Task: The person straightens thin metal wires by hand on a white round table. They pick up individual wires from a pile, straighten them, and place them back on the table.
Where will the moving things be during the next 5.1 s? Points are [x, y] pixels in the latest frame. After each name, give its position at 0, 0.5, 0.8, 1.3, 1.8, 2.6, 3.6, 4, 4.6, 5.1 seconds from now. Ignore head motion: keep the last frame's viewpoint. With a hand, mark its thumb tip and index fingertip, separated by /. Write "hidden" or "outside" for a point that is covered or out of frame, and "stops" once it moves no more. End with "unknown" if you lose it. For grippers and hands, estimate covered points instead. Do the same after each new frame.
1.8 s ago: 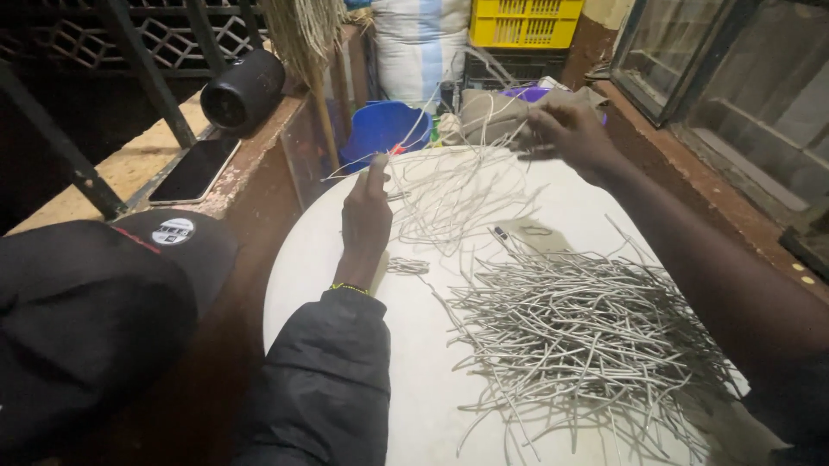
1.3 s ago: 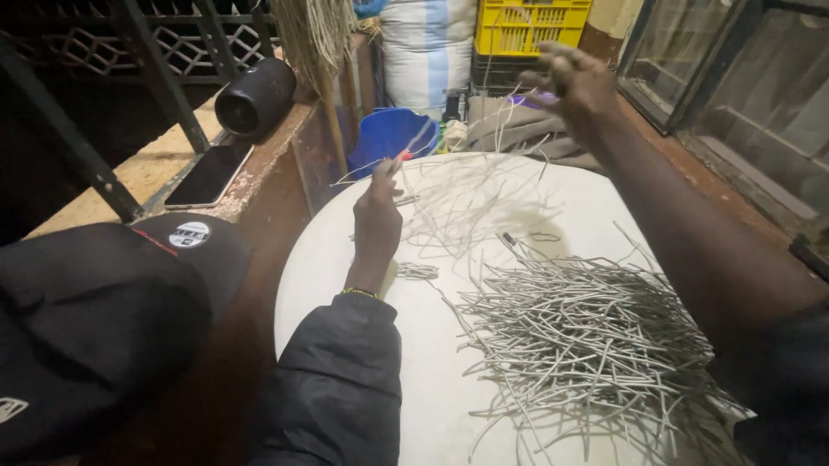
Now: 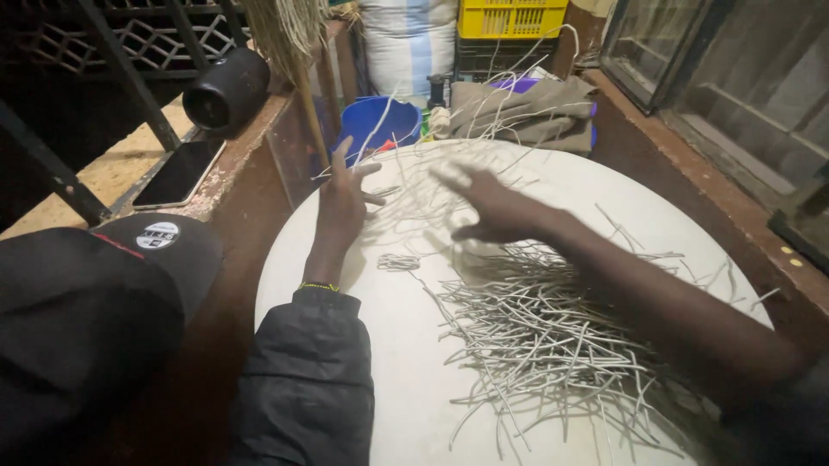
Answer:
long thin metal wire: hidden hidden [398, 176] [393, 170] [541, 40] outside [729, 50] [692, 28] [643, 32] [572, 165]
tangle of long thin wires: [434, 181] [437, 178] [462, 164] [415, 190] [461, 178] [549, 153] [543, 162] [564, 122] stops
left hand: [362, 168]/[350, 138] [359, 148]/[369, 138] [391, 147]/[405, 113] [411, 185]/[398, 122] [356, 230]/[377, 231] [410, 201]/[411, 169] [435, 249]/[429, 213] [436, 200]/[424, 167] [563, 94]/outside [523, 183]/[547, 201]
right hand: [449, 242]/[431, 173] [434, 225]/[430, 174] [372, 197]/[385, 185] [382, 188]/[386, 192] [567, 43]/[561, 54] outside/[719, 4] outside/[740, 15] [728, 31]/[699, 42] [650, 41]/[634, 18] [627, 173]/[581, 169]

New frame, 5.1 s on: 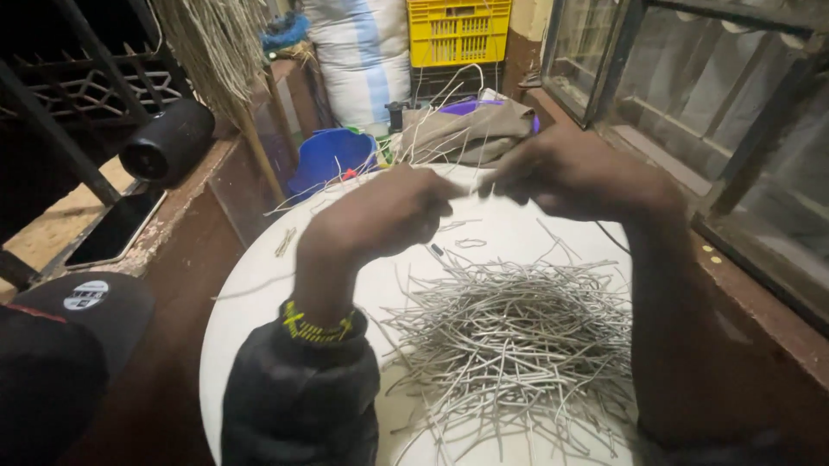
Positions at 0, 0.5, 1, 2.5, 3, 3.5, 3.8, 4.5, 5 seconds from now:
long thin metal wire: [471, 193] [486, 238] [459, 199] [460, 129] [467, 162] [477, 239] [464, 194] [492, 116] [496, 195]
left hand: [427, 214]/[453, 228] [473, 252]/[494, 270] [454, 188]/[437, 230] [449, 141]/[456, 169] [459, 171]/[458, 194] [486, 242]/[467, 273] [466, 196]/[464, 222] [485, 145]/[490, 166] [500, 206]/[485, 233]
right hand: [522, 196]/[481, 196] [488, 240]/[527, 257] [456, 183]/[492, 225] [467, 115]/[463, 124] [477, 142]/[464, 138] [488, 227]/[466, 232] [472, 188]/[463, 186] [501, 123]/[496, 101] [512, 204]/[501, 197]

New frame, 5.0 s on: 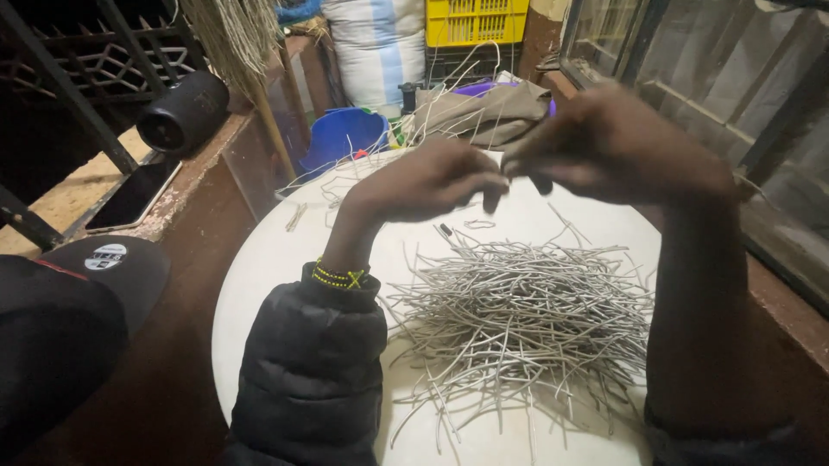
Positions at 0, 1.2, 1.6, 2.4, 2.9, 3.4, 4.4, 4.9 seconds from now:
long thin metal wire: [504, 175] [520, 141] [562, 31] [528, 96] [480, 218] [472, 206] [488, 243] [472, 213]
shorter piece of thin metal wire: hidden [450, 175] [383, 237] [360, 253] stops
left hand: [508, 185]/[492, 213] [448, 180]/[475, 190] [430, 211]/[443, 225] [459, 159]/[472, 150] [458, 225]/[456, 234] [472, 215]/[469, 209] [472, 248]/[489, 252] [460, 216]/[469, 234]
right hand: [521, 184]/[509, 176] [519, 155]/[510, 142] [576, 42]/[562, 43] [562, 55]/[556, 47] [502, 219]/[498, 211] [480, 210]/[468, 203] [503, 264]/[496, 287] [476, 219]/[476, 252]

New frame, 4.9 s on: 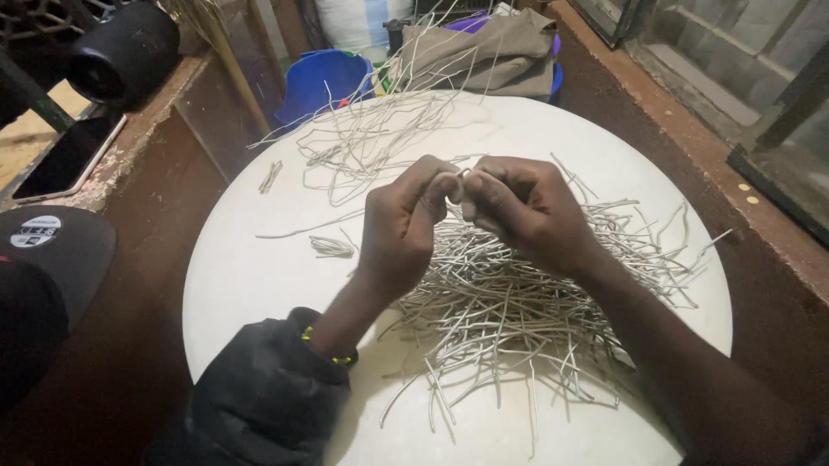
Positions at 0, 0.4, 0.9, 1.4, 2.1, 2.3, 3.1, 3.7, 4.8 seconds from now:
long thin metal wire: [464, 172] [466, 222] [468, 165] [475, 165] [461, 169] [460, 175] [478, 252] [468, 239] [448, 173]
left hand: [449, 177]/[461, 197] [426, 219]/[451, 220] [443, 200]/[449, 193] [432, 200]/[460, 173] [437, 188]/[442, 179] [421, 187]/[438, 183] [455, 262]/[465, 274] [448, 247]/[468, 275] [438, 184]/[435, 192]
right hand: [469, 179]/[470, 218] [491, 234]/[483, 250] [486, 186]/[478, 186] [492, 190]/[464, 171] [491, 174]/[476, 160] [490, 187]/[475, 169] [513, 261]/[483, 257] [490, 248]/[476, 271] [464, 180]/[448, 179]

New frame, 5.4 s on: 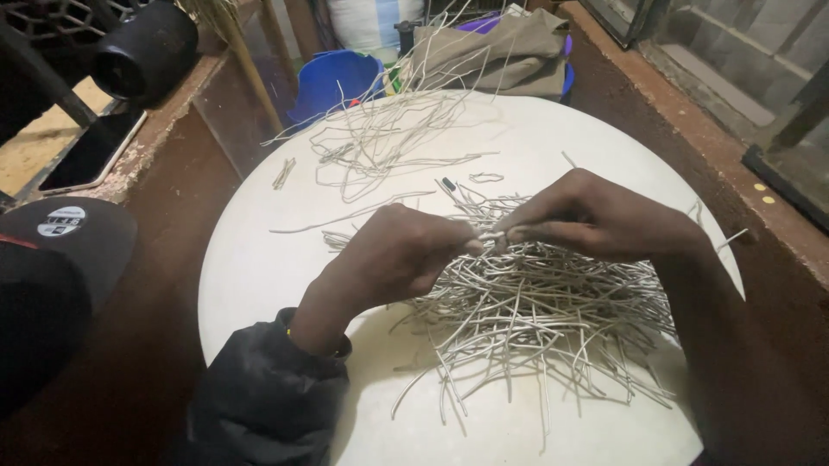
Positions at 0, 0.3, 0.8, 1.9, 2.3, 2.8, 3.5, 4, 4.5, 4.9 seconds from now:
long thin metal wire: [492, 237] [497, 241] [477, 195] [386, 159] [423, 172] hidden hidden hidden hidden hidden
shorter piece of thin metal wire: [348, 216] [348, 216] [348, 216] [348, 216] [348, 216] [356, 215] [366, 219] [462, 174] [484, 179] [478, 163]
left hand: [459, 240]/[460, 256] [484, 245]/[499, 261] [467, 198]/[476, 241] [335, 146]/[361, 138] [418, 163]/[410, 169] [358, 219]/[364, 218] [334, 232]/[345, 232] [422, 175]/[456, 168] [455, 185]/[453, 186] [463, 175]/[480, 141]
right hand: [519, 248]/[490, 233] [520, 243]/[491, 258] [495, 202]/[477, 229] [518, 203]/[515, 185] [490, 203]/[479, 194] [574, 216]/[555, 195] [540, 207]/[526, 195] [516, 179]/[510, 125] [515, 178]/[510, 174] [493, 173]/[484, 161]

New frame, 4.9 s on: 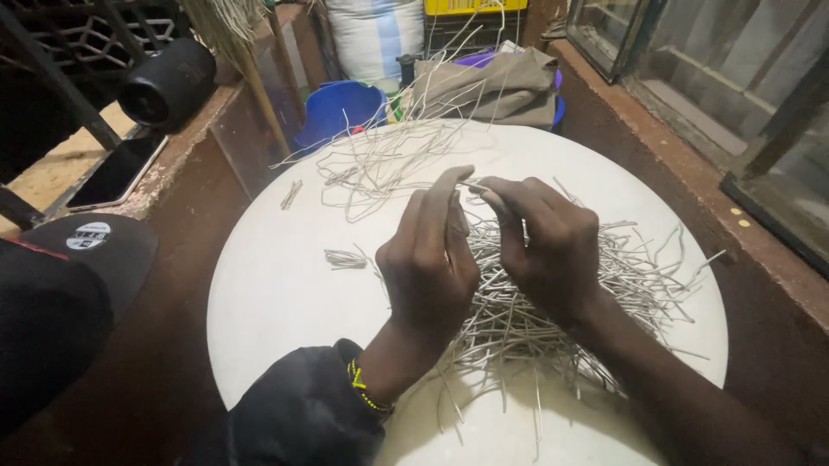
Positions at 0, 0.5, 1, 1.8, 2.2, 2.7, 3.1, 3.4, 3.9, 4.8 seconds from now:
shorter piece of thin metal wire: [469, 185] [480, 205] [496, 255] [494, 251] [496, 262] [488, 250] [483, 238] [490, 252] [489, 260] [479, 233]
left hand: [456, 196]/[471, 167] [429, 227]/[466, 210] [463, 268]/[487, 266] [442, 252]/[478, 250] [466, 267]/[485, 279] [472, 252]/[476, 286] [470, 250]/[474, 276] [479, 252]/[494, 267] [481, 257]/[484, 264] [473, 232]/[466, 234]
right hand: [484, 194]/[476, 184] [525, 218]/[492, 212] [532, 261]/[502, 255] [535, 264]/[512, 261] [521, 282]/[550, 285] [505, 241]/[528, 282] [503, 256]/[497, 263] [508, 256]/[491, 256] [504, 258]/[498, 263] [497, 239]/[488, 236]

